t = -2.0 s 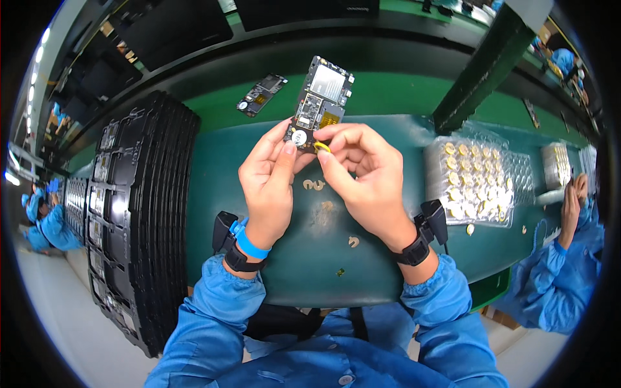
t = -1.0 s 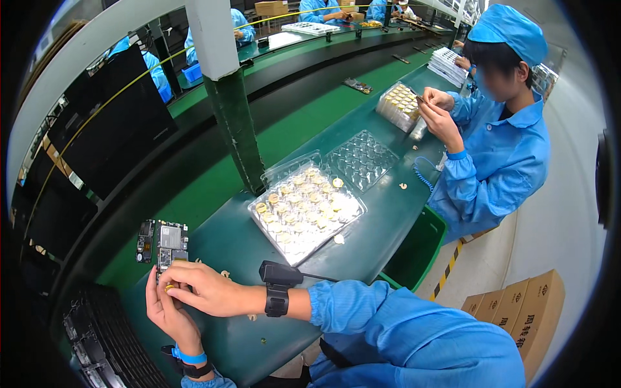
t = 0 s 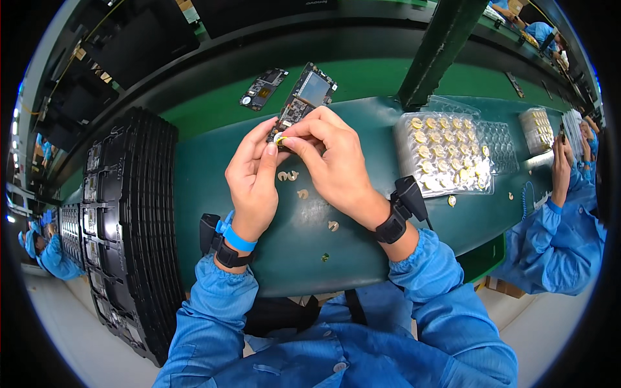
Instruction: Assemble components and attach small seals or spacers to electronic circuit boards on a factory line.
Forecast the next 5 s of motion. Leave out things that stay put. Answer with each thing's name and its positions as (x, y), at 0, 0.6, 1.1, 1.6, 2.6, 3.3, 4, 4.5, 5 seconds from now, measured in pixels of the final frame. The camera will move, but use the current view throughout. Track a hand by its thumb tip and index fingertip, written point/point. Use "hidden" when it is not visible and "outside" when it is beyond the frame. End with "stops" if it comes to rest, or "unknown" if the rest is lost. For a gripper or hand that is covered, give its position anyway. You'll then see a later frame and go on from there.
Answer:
black circuit board with silver shield: (305, 102) (303, 103) (298, 104) (302, 106) (297, 101) (288, 102) (292, 107) (287, 102) (279, 103)
yellow-rimmed round component: (281, 141) (282, 140) (281, 142) (281, 143) (274, 140) (267, 138) (262, 138) (261, 135) (257, 134)
left hand: (272, 143)/(273, 117) (274, 143)/(273, 118) (271, 144)/(272, 119) (271, 145)/(275, 120) (266, 141)/(267, 117) (265, 140)/(261, 115) (258, 141)/(256, 118) (258, 138)/(255, 115) (254, 135)/(248, 116)
right hand: (292, 138)/(290, 135) (290, 143)/(290, 137) (289, 142)/(290, 139) (289, 142)/(288, 140) (287, 147)/(280, 131) (292, 155)/(273, 133) (286, 160)/(270, 137) (286, 159)/(271, 134) (296, 133)/(309, 116)

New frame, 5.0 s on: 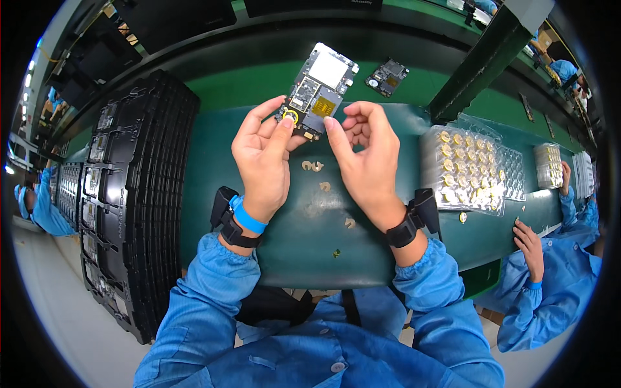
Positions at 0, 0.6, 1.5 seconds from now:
black circuit board with silver shield: (318, 90) (326, 94) (327, 65)
yellow-rimmed round component: (290, 117) (297, 122) (313, 81)
left hand: (287, 118)/(284, 97) (289, 117)/(298, 105) (271, 106)/(272, 95)
right hand: (331, 123)/(346, 109) (330, 122)/(330, 126) (335, 68)/(336, 75)

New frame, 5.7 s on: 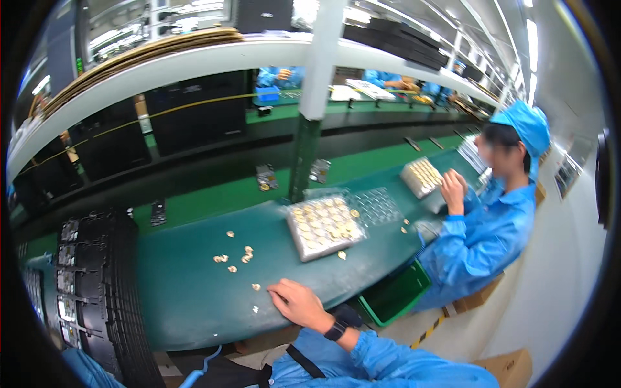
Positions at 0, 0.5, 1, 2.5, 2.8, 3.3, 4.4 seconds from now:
black circuit board with silver shield: (158, 212) (158, 212) (158, 212) (203, 208) (227, 210) (199, 228) (206, 213)
right hand: (274, 294)/(271, 289) (282, 286)/(280, 283) (246, 273)/(247, 269) (222, 219)/(223, 220) (232, 210)/(229, 207) (207, 233)/(209, 234) (263, 228)/(266, 217)

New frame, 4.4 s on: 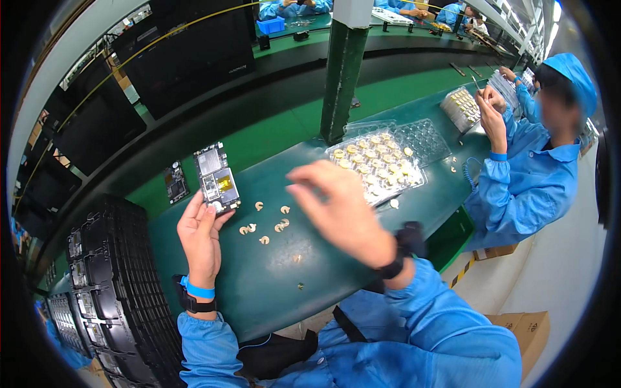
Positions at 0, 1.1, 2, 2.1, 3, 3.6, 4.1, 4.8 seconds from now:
black circuit board with silver shield: (217, 178) (229, 200) (230, 212) (234, 208) (214, 214) (221, 210) (217, 205) (225, 204)
yellow-rimmed round component: hidden hidden (370, 147) (317, 185) (220, 216) (222, 211) (223, 208) (230, 204)
left hand: (211, 205)/(206, 184) (244, 202)/(243, 205) (238, 211)/(244, 212) (237, 211)/(244, 214) (213, 205)/(223, 217) (222, 208)/(229, 218) (220, 210)/(222, 213) (223, 210)/(232, 209)

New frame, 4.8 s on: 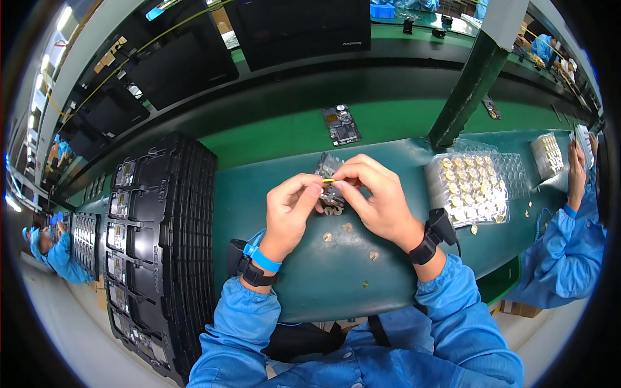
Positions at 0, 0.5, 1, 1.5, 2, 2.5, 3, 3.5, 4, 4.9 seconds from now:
black circuit board with silver shield: (331, 180) (323, 182) (330, 175) (332, 160) (337, 173) (338, 175) (339, 171) (337, 171) (331, 171) (319, 163)
yellow-rimmed round component: (328, 180) (315, 185) (322, 181) (322, 188) (319, 196) (321, 198) (321, 193) (318, 194) (314, 195) (304, 185)
left hand: (319, 185)/(326, 186) (313, 185)/(322, 190) (322, 185)/(330, 183) (316, 176)/(322, 158) (323, 177)/(334, 160) (326, 180)/(336, 162) (330, 185)/(333, 160) (325, 183)/(329, 157) (319, 179)/(324, 158) (320, 174)/(319, 158)
right hand: (340, 184)/(337, 175) (341, 191)/(337, 178) (332, 188)/(332, 180) (344, 184)/(346, 180) (339, 182)/(343, 180) (339, 182)/(343, 180) (340, 183)/(344, 180) (338, 182)/(337, 176) (338, 187)/(329, 180) (339, 159)/(340, 171)

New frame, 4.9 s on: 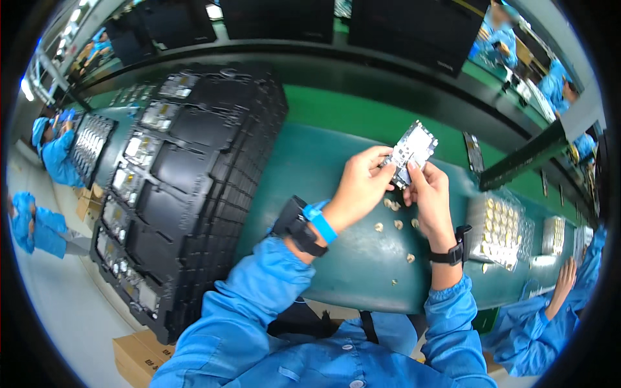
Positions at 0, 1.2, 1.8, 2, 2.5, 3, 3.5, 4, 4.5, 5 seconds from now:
black circuit board with silver shield: (408, 154) (453, 124) stops
yellow-rimmed round component: (393, 169) (450, 134) stops
yellow-rimmed round component: hidden hidden (399, 167) (398, 170) (404, 174) (394, 161) (384, 161) (391, 159) (384, 158) (390, 171)
left hand: (394, 163)/(395, 149) (397, 199)/(402, 194) (399, 167)/(404, 173) (397, 167)/(400, 174) (400, 173)/(401, 171) (390, 160)/(395, 157) (383, 160)/(385, 156) (389, 162)/(390, 157) (380, 160)/(383, 154) (382, 172)/(389, 167)
right hand: (412, 157)/(407, 168) (510, 231)/(512, 223) (416, 170)/(410, 162) (410, 177)/(405, 169) (406, 184)/(407, 181) (408, 192)/(412, 193) (413, 185)/(407, 167) (399, 182)/(396, 192) (403, 175)/(402, 171) (400, 168)/(391, 174)

